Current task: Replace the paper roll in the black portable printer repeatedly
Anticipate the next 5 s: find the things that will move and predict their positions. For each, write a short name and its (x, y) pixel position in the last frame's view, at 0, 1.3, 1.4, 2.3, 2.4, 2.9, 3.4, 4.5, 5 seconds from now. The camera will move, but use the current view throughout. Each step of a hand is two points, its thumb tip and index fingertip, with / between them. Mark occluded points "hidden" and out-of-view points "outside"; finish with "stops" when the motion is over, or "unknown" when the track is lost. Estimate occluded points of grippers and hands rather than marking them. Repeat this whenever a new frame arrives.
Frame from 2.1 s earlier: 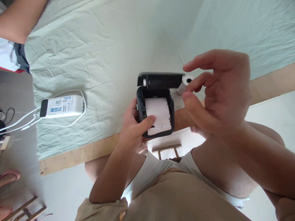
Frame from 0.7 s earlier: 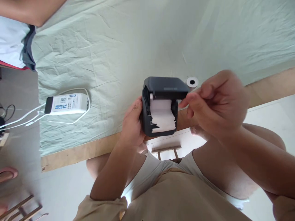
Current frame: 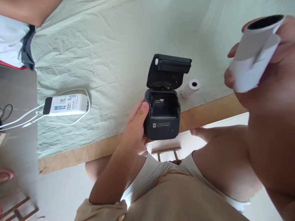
thin paper roll with wide black core: (255, 54) (217, 70) stops
white paper roll with narrow core: (190, 88) (188, 87) (188, 87) (169, 100) (166, 103) (163, 115) (163, 114) (164, 125) (164, 124)
left hand: (147, 97)/(152, 103) (148, 96)/(155, 102) (148, 96)/(156, 102) (152, 100)/(154, 102) (153, 99)/(154, 102) (163, 109)/(155, 103) (167, 115)/(152, 100) (145, 95)/(152, 102) (153, 96)/(153, 102)
right hand: (235, 51)/(237, 45) (184, 97)/(177, 80) (184, 93)/(178, 77) (171, 101)/(168, 103) (170, 101)/(169, 105) (165, 125)/(170, 128) (191, 94)/(185, 69) (170, 109)/(163, 92) (173, 115)/(169, 96)

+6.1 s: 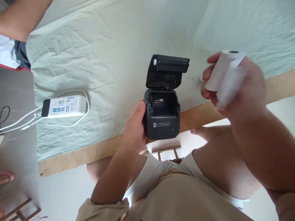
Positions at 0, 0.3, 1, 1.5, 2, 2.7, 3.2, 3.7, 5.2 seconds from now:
thin paper roll with wide black core: (219, 69) (219, 69) (216, 73) (202, 96) (167, 111) (170, 128) (169, 126) (167, 127) (166, 114)
white paper roll with narrow core: (224, 72) (208, 86) (193, 85) stops
left hand: (146, 94)/(157, 100) (146, 94)/(157, 100) (145, 95)/(155, 101) (160, 102)/(156, 99) (155, 102)/(155, 100) (170, 116)/(155, 99) (163, 105)/(156, 97) (148, 96)/(152, 100) (151, 96)/(158, 107)
right hand: (214, 69)/(209, 69) (186, 89)/(196, 90) (203, 79)/(204, 65) (184, 107)/(189, 81) (170, 106)/(168, 116) (186, 103)/(191, 95) (168, 110)/(192, 111) (169, 114)/(191, 114) (172, 112)/(163, 105)

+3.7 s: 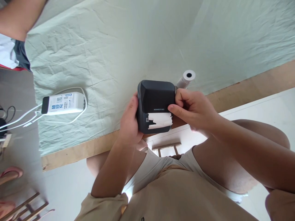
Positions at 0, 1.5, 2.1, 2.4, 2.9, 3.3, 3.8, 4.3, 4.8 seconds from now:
thin paper roll with wide black core: (159, 120) (159, 108) (236, 52) (213, 57) (218, 51) stops
white paper roll with narrow core: (186, 79) (186, 79) (186, 79) (186, 79) (183, 78) (189, 70) (162, 93) (158, 107) (160, 110)
left hand: (141, 90)/(147, 95) (143, 90)/(153, 102) (136, 90)/(150, 98) (136, 90)/(150, 99) (136, 88)/(151, 99) (142, 92)/(152, 99) (150, 93)/(154, 98) (155, 102)/(148, 92) (160, 111)/(146, 87)
right hand: (163, 108)/(185, 108) (167, 107)/(159, 100) (180, 92)/(181, 62) (200, 71)/(205, 47) (181, 88)/(174, 67) (186, 82)/(187, 57) (167, 96)/(161, 96) (164, 125)/(165, 124) (177, 97)/(184, 64)

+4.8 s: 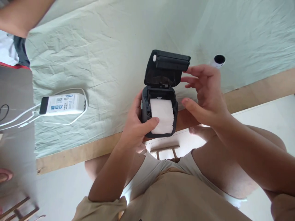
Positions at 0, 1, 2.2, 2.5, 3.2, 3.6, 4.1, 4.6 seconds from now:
thin paper roll with wide black core: (217, 62) (217, 62) (217, 62) (217, 62) (217, 62) (210, 65) (220, 62) (159, 102)
white paper roll with narrow core: (162, 113) (161, 122) (161, 111) (210, 69) (181, 79) (183, 82) stops
left hand: (163, 115)/(149, 90) (145, 95)/(152, 96) (148, 93)/(152, 102) (141, 94)/(149, 100) (142, 93)/(152, 100) (141, 92)/(153, 101) (145, 94)/(153, 101) (151, 98)/(151, 100)
right hand: (179, 101)/(187, 69) (164, 108)/(161, 86) (162, 109)/(150, 98) (191, 75)/(193, 71) (174, 92)/(178, 73) (200, 73)/(206, 51) (204, 73)/(220, 41) (163, 97)/(162, 102)

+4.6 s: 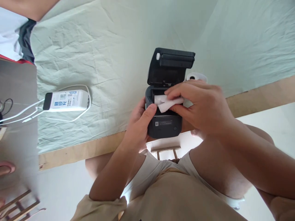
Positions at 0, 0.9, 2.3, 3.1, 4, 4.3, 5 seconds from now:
thin paper roll with wide black core: (167, 103) (167, 113) (166, 124) (167, 111) (224, 68) stops
white paper roll with narrow core: (195, 77) (195, 77) (195, 77) (195, 77) (195, 77) (195, 77) (208, 78)
left hand: (157, 98)/(156, 100) (170, 114)/(158, 101) (154, 95)/(152, 106) (161, 98)/(161, 104) (158, 96)/(157, 97) (158, 95)/(156, 97) (156, 98)/(158, 98)
right hand: (169, 98)/(168, 102) (196, 93)/(198, 70) (172, 117)/(194, 111) (171, 106)/(170, 102) (208, 78)/(225, 55) (213, 78)/(216, 61) (202, 81)/(199, 62)

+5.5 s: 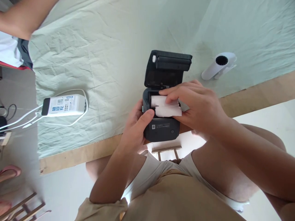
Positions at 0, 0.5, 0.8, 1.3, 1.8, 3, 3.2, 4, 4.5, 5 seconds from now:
white paper roll with narrow core: (164, 104) (161, 113) (163, 116) (163, 116) (166, 128) (164, 126) (164, 125) (180, 97) (192, 81) (186, 83)
left hand: (156, 103)/(154, 102) (166, 115)/(155, 103) (163, 113)/(154, 103) (166, 117)/(154, 101) (166, 119)/(154, 101) (143, 99)/(150, 107) (148, 100)/(150, 107) (138, 95)/(150, 103) (140, 94)/(151, 101) (143, 101)/(151, 102)
right hand: (169, 103)/(168, 105) (165, 124)/(169, 130) (170, 125)/(171, 133) (179, 117)/(178, 110) (177, 109)/(172, 86) (168, 121)/(170, 86) (168, 117)/(175, 91) (173, 109)/(164, 88) (179, 92)/(183, 82) (206, 75)/(214, 58)

